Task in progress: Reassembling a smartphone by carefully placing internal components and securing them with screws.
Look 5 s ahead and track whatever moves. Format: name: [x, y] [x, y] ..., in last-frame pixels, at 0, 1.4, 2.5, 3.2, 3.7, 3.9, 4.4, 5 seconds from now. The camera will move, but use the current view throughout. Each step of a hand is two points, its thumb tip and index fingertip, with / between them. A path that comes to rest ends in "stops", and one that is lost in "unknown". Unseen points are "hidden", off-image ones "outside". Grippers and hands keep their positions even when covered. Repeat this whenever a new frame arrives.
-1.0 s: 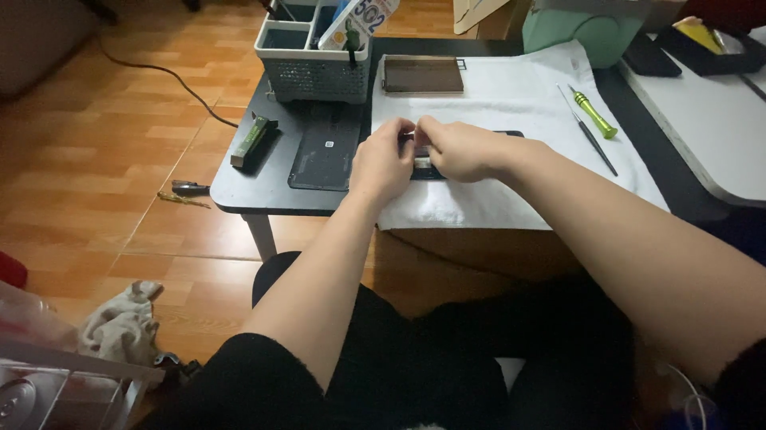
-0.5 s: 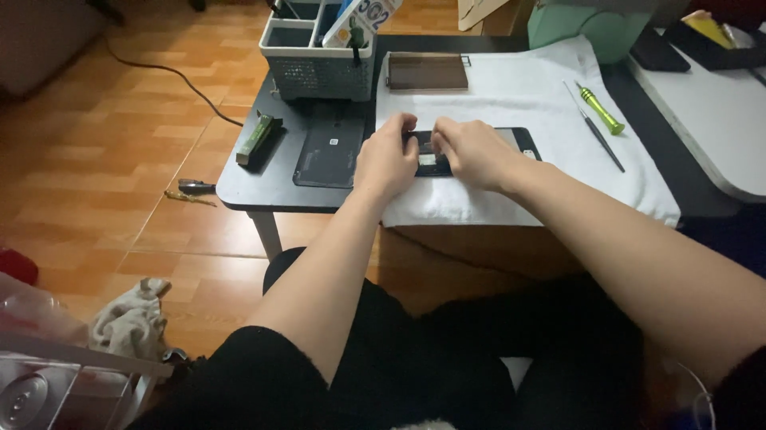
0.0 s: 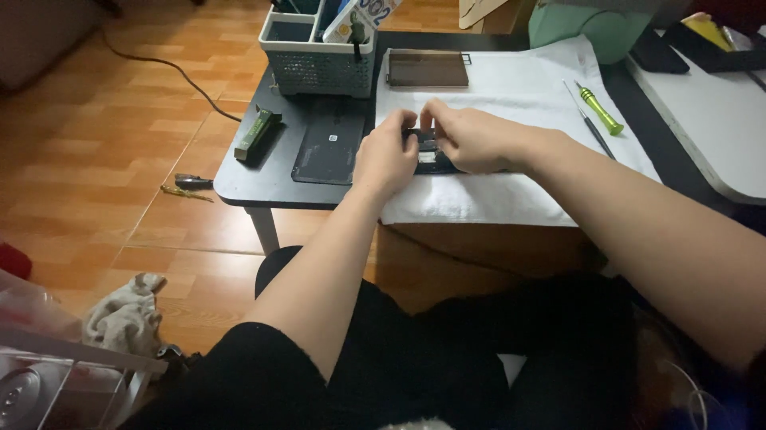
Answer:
left hand: [412, 142]/[412, 119] [413, 138]/[413, 121] [413, 138]/[413, 121] [413, 139]/[415, 122] [413, 140]/[415, 123] [416, 145]/[423, 130] [428, 158]/[433, 147] [437, 158]/[432, 156]

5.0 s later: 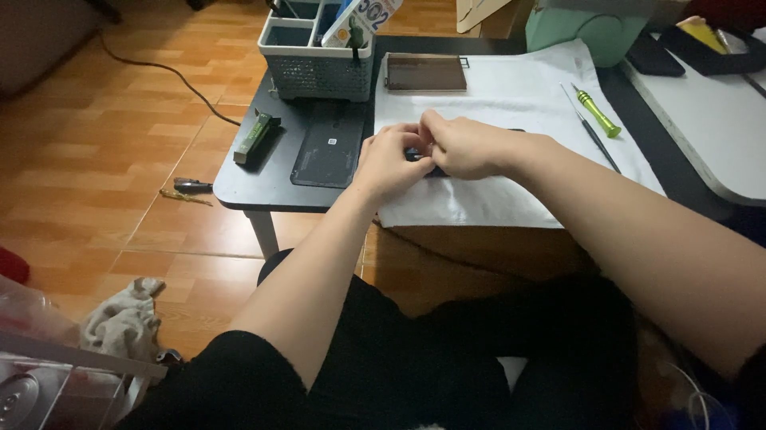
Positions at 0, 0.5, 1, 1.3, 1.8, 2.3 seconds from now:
left hand: [438, 162]/[433, 160] [436, 164]/[432, 160] [435, 160]/[432, 153] [423, 163]/[433, 141] [441, 160]/[445, 150] [436, 160]/[437, 166]
right hand: [434, 147]/[430, 141] [439, 148]/[431, 138] [470, 136]/[456, 130] [470, 130]/[457, 126] [471, 130]/[457, 129] [471, 131]/[457, 135]

